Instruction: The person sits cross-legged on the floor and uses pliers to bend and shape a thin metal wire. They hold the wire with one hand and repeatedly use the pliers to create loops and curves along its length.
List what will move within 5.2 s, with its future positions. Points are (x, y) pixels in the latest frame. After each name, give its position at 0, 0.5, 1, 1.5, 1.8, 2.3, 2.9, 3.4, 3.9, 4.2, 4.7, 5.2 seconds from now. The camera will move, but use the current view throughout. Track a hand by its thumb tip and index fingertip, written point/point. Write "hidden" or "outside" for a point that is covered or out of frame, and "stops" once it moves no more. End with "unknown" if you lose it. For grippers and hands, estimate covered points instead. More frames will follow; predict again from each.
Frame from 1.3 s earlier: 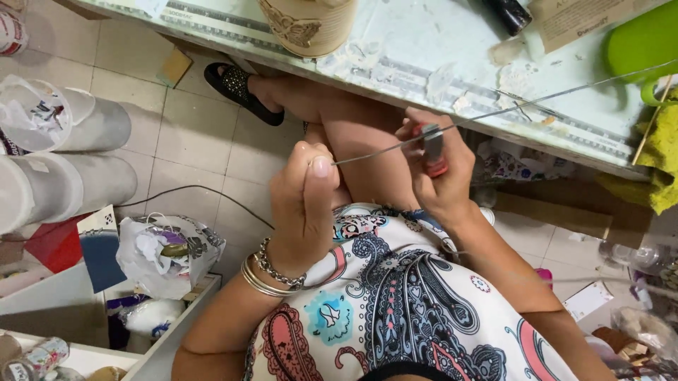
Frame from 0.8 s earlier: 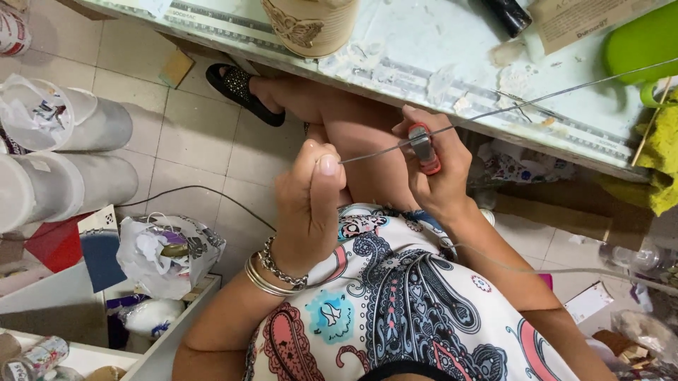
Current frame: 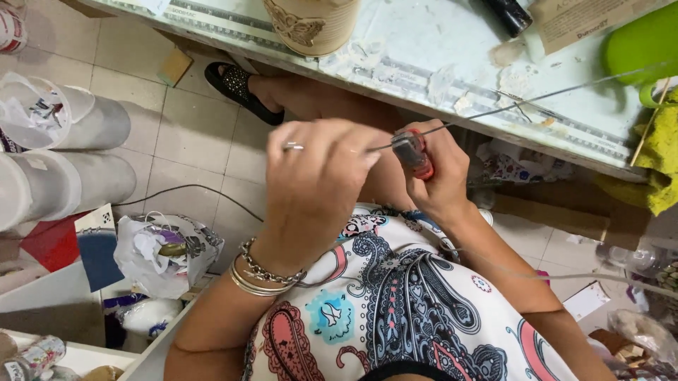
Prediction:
red-handled pliers: (414, 156) (447, 149) (447, 145) (431, 158) (427, 155) (457, 147) (451, 145) (443, 155) (454, 153) (435, 156) (432, 155) (453, 152)
thin metal wire: (472, 117) (488, 114) (485, 108) (480, 117) (482, 111) (500, 117) (514, 136) (494, 117) (501, 125) (505, 127) (499, 138) (488, 118)
left hand: (381, 148)/(380, 135) (361, 156)/(378, 150) (360, 147)/(383, 134) (383, 150)/(398, 144) (377, 139)/(391, 138) (376, 148)/(392, 147) (411, 155)/(422, 137) (405, 161)/(418, 146) (384, 164)/(397, 154) (386, 164)/(399, 152) (385, 165)/(398, 152) (369, 160)/(386, 125)
right hand: (413, 147)/(403, 141) (426, 137)/(424, 116) (426, 136)/(427, 129) (423, 162)/(411, 153) (418, 157)/(407, 147) (437, 133)/(433, 113) (435, 131)/(434, 130) (426, 156)/(417, 146) (426, 143)/(427, 117) (418, 142)/(416, 117) (420, 143)/(414, 142) (434, 145)/(428, 137)

